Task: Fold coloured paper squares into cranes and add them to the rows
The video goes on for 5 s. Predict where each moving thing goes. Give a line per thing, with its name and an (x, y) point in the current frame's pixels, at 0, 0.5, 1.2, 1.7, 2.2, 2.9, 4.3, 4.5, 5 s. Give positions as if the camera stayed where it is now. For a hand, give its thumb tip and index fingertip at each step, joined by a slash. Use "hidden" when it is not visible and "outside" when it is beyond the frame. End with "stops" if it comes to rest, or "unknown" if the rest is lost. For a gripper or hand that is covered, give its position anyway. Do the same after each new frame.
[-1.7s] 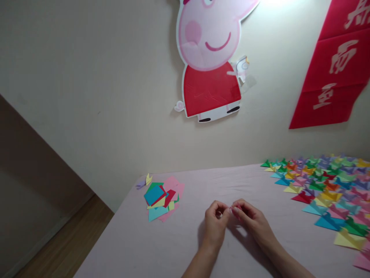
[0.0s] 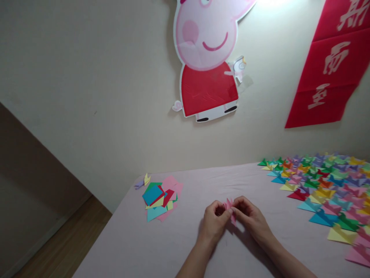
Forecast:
pink paper crane: (230, 207) (228, 207) (228, 204) (229, 210) (229, 212) (232, 209) (230, 205) (231, 204) (255, 159)
left hand: (232, 209)/(227, 214) (229, 205)/(227, 210) (227, 207)/(219, 207) (230, 211)/(226, 205) (233, 216)/(228, 223) (230, 210)/(230, 215) (226, 203)/(229, 213) (228, 206)/(231, 208) (227, 206)/(232, 205)
right hand: (230, 206)/(234, 209) (230, 205)/(231, 209) (230, 205)/(235, 204) (229, 207)/(233, 214) (231, 207)/(232, 214) (234, 202)/(236, 210) (229, 206)/(231, 210) (231, 207)/(233, 213) (257, 156)/(261, 159)

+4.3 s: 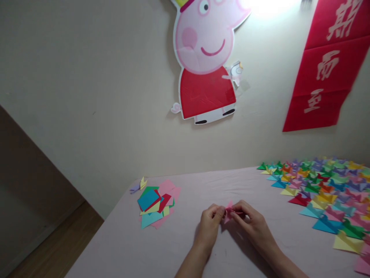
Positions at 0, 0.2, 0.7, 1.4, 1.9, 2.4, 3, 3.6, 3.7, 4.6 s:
pink paper crane: (229, 210) (230, 210) (255, 163) (256, 167) stops
red paper square: (164, 202) (164, 202) (164, 202) (164, 202) (164, 202) (164, 202) (164, 202) (167, 199) (164, 200) (164, 189)
left hand: (226, 208)/(229, 219) (228, 212)/(231, 214) (226, 212)/(232, 211) (225, 213)/(232, 212) (225, 213)/(232, 212) (223, 212)/(229, 208) (221, 215)/(223, 201) (169, 201)/(171, 197) (165, 204)/(165, 199) (163, 187)/(161, 194)
right hand: (229, 211)/(230, 216) (231, 213)/(232, 220) (256, 160)/(260, 163) (257, 166)/(263, 169) (256, 165)/(261, 169) (232, 196)/(229, 196) (228, 213)/(234, 226) (228, 213)/(233, 224) (228, 214)/(233, 224) (227, 216)/(229, 224)

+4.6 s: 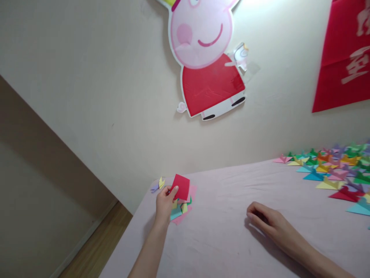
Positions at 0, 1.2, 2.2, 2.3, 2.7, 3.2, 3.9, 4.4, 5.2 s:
red paper square: (180, 188) (255, 215) (257, 219) (256, 219) (257, 218) (256, 218) (259, 216) (259, 219) (259, 231)
left hand: (178, 185)/(177, 193) (242, 204)/(241, 213) (249, 249)/(254, 222) (248, 248)/(255, 224) (257, 248)/(258, 225) (262, 249)/(258, 226) (268, 249)/(260, 225) (254, 253)/(247, 230) (267, 263)/(248, 221)
right hand: (248, 214)/(252, 223) (255, 197)/(257, 201) (259, 209)/(261, 214) (258, 208)/(257, 209) (257, 209)/(258, 212) (257, 208)/(258, 214) (261, 216)/(256, 209) (278, 214)/(265, 204) (263, 220)/(262, 229)

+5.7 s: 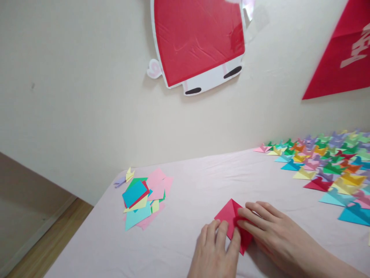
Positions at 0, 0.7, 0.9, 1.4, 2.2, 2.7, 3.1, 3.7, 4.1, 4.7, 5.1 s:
red paper square: (234, 224) (235, 219) (237, 221) (237, 218) (238, 218) (238, 220) (238, 220) (243, 227) (236, 220) (237, 216) (238, 216)
left hand: (248, 264)/(236, 229) (236, 254)/(233, 219) (240, 259)/(240, 228) (245, 258)/(238, 224) (248, 256)/(241, 227) (240, 258)/(230, 235) (226, 260)/(224, 237) (253, 276)/(236, 219) (245, 261)/(227, 211) (235, 245)/(237, 224) (234, 242)/(237, 223)
right hand: (246, 225)/(236, 225) (245, 212)/(247, 220) (247, 210)/(246, 217) (243, 209)/(241, 216) (243, 220)/(238, 211) (256, 214)/(246, 205) (258, 207)/(247, 206) (255, 218)/(256, 233) (244, 218)/(250, 230) (244, 207)/(245, 215) (244, 207)/(243, 214)

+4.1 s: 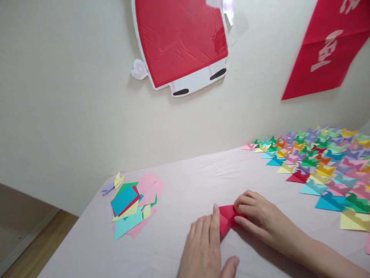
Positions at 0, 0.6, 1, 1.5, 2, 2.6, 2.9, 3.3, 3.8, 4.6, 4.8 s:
red paper square: (227, 219) (228, 214) (229, 213) (229, 213) (227, 214) (230, 215) (228, 215) (229, 217) (232, 217) (232, 229) (238, 235)
left hand: (236, 258)/(218, 210) (227, 243)/(228, 222) (225, 240)/(228, 221) (226, 240)/(228, 221) (252, 270)/(231, 222) outside/(228, 225) (243, 274)/(220, 225) (230, 268)/(222, 229) (220, 231)/(223, 201) (224, 239)/(230, 240) (225, 245)/(236, 249)
right hand: (234, 216)/(240, 226) (234, 204)/(235, 212) (234, 204)/(233, 212) (234, 204)/(232, 211) (234, 204)/(230, 210) (241, 217)/(230, 203) (254, 220)/(235, 200) (236, 218)/(228, 208) (238, 222)/(233, 211) (256, 242)/(234, 229) (251, 240)/(237, 243)

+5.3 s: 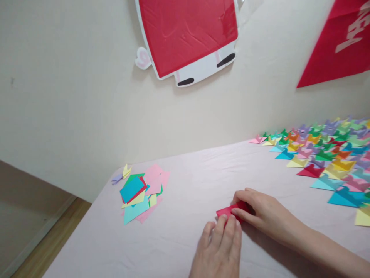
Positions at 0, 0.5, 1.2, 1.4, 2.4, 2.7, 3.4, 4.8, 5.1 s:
red paper square: (234, 211) (233, 214) (235, 215) (234, 214) (234, 215) (234, 215) (236, 213) (222, 182) (221, 187)
left hand: (261, 277)/(240, 225) (234, 244)/(238, 220) (235, 242)/(239, 224) (233, 239)/(238, 224) (232, 238)/(238, 223) (232, 236)/(238, 222) outside/(240, 224) (212, 176)/(206, 169) (212, 177)/(204, 168)
right hand: (234, 207)/(237, 212) (236, 204)/(233, 209) (241, 205)/(240, 212) (239, 203)/(238, 209) (236, 201)/(238, 207) (237, 201)/(238, 207) (237, 214)/(232, 210) (235, 178)/(232, 171) (229, 185)/(223, 179)

